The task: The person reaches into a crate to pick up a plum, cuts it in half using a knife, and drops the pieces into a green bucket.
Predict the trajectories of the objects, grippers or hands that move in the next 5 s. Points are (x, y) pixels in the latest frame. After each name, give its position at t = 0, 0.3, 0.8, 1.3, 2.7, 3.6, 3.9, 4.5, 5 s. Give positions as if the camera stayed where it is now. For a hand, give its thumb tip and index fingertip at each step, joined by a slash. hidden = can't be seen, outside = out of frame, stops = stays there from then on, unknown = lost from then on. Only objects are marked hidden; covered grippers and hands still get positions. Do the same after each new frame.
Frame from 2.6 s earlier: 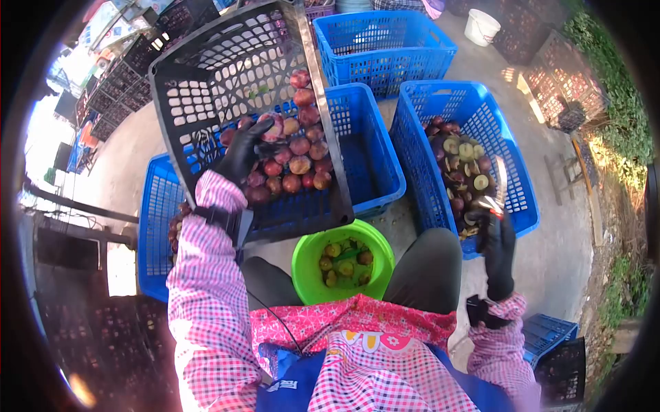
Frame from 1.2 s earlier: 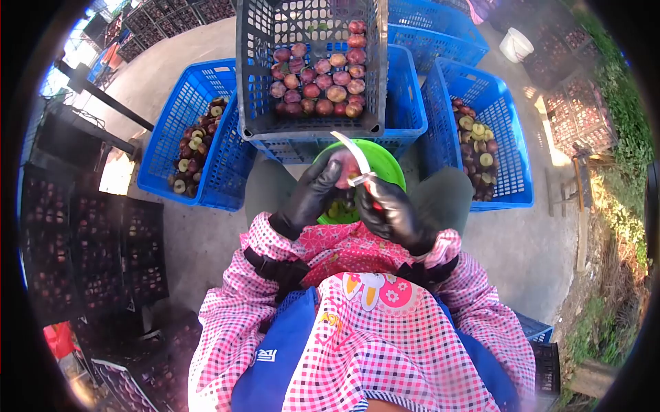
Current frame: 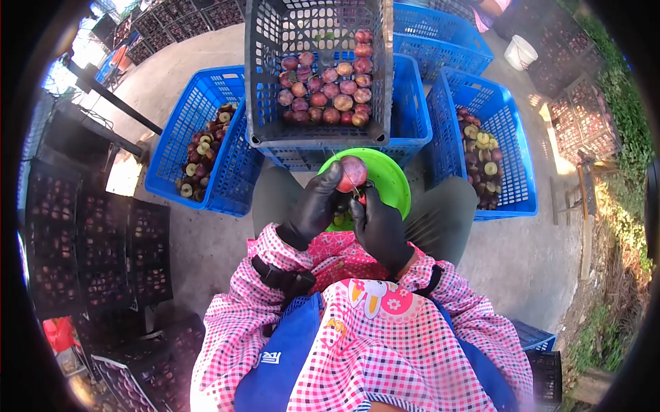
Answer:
curved knife with red handle: (359, 194) (354, 181) (358, 184) (363, 176) (367, 182) (371, 160) (516, 119) (509, 185) (511, 157)
reddish-purple plum: (351, 173) (350, 168) (351, 171) (335, 173) (367, 195) (360, 194) (498, 131) hidden hidden
left hand: (341, 171)/(361, 168) (354, 177)/(346, 149) (347, 171)/(348, 147) (352, 191)/(333, 155) (343, 205)/(370, 208) (350, 164)/(376, 171) (178, 125)/(183, 133) (349, 77)/(348, 68) (352, 57)/(359, 62)
right hand: (351, 203)/(360, 197) (353, 201)/(361, 195) (352, 202)/(358, 194) (364, 200)/(359, 200) (351, 213)/(367, 194) (363, 191)/(358, 173) (496, 132)/(501, 127) (503, 185)/(501, 185) (507, 164)/(506, 159)

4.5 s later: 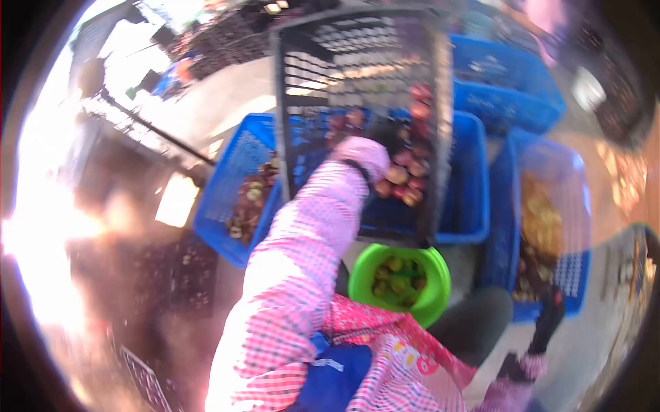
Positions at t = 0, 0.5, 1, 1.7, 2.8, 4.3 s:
curved knife with red handle: (558, 288) (567, 264) (427, 316) (379, 356) (405, 316) (387, 317)
orange-red plum: (399, 148) (399, 158) (379, 326) (368, 349) (394, 310) (379, 288)
left hand: (404, 143)/(404, 130) (397, 148)/(406, 152) (365, 324)/(393, 318) (359, 343)/(380, 347) (385, 321)/(401, 299) (374, 306)/(376, 275)
right hand: (552, 289)/(550, 286) (560, 274)/(562, 263) (411, 335)/(415, 320) (365, 373)/(371, 357) (405, 335)/(412, 326) (384, 334)/(392, 324)

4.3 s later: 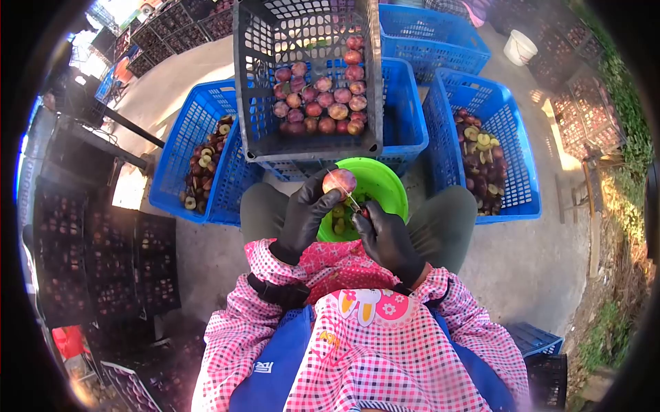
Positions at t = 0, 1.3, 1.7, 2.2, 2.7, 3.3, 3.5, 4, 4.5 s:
curved knife with red handle: (354, 202) (352, 201) (352, 195) (363, 181) (369, 200) (391, 148) (396, 146) (433, 125) (500, 160)
orange-red plum: (339, 183) (347, 187) (343, 186) (354, 192) (366, 209) (369, 200) (364, 187) (413, 155) hidden
mottled pink-purple plum: (323, 84) (323, 84) (323, 84) (323, 84) (323, 84) (323, 84) (323, 84) (323, 84) (325, 100)
left hand: (339, 194)/(334, 170) (325, 175)/(352, 168) (349, 199)/(337, 167) (335, 187)/(344, 178) (361, 206)/(374, 199) (372, 207)/(381, 203) (353, 201)/(366, 181) (260, 176)/(275, 168) (316, 80)/(323, 88)
right hand: (355, 220)/(361, 211) (353, 215)/(355, 203) (350, 216)/(351, 212) (343, 205)/(352, 190) (355, 205)/(370, 202) (380, 156)/(371, 160) (387, 160)/(377, 162) (416, 144)/(419, 141) (492, 170)/(493, 166)

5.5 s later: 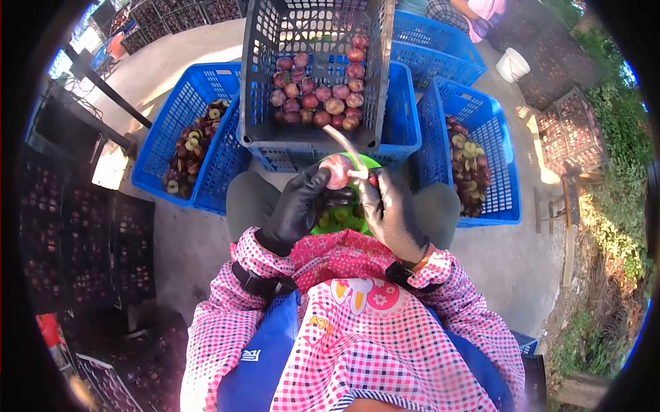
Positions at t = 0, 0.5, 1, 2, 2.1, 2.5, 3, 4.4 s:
curved knife with red handle: (360, 168) (360, 188) (346, 198) (381, 177) (384, 183) (355, 206) (352, 202) (350, 202)
mottled pink-purple plum: (335, 171) (328, 201) (333, 204) (352, 190) (344, 187) (340, 186) (346, 190) (338, 190)
left hand: (324, 171)/(343, 163) (312, 194)/(336, 182) (319, 196)/(342, 193) (348, 194)/(354, 179) (344, 191)/(347, 172) (334, 191)/(343, 181) (342, 190)/(349, 178) (343, 201)/(333, 172)
right hand: (360, 185)/(360, 178) (357, 206)/(355, 201) (346, 217)/(354, 208) (378, 196)/(371, 190) (378, 199)/(376, 191) (352, 221)/(359, 216) (346, 215)/(354, 212) (351, 216)/(345, 220)

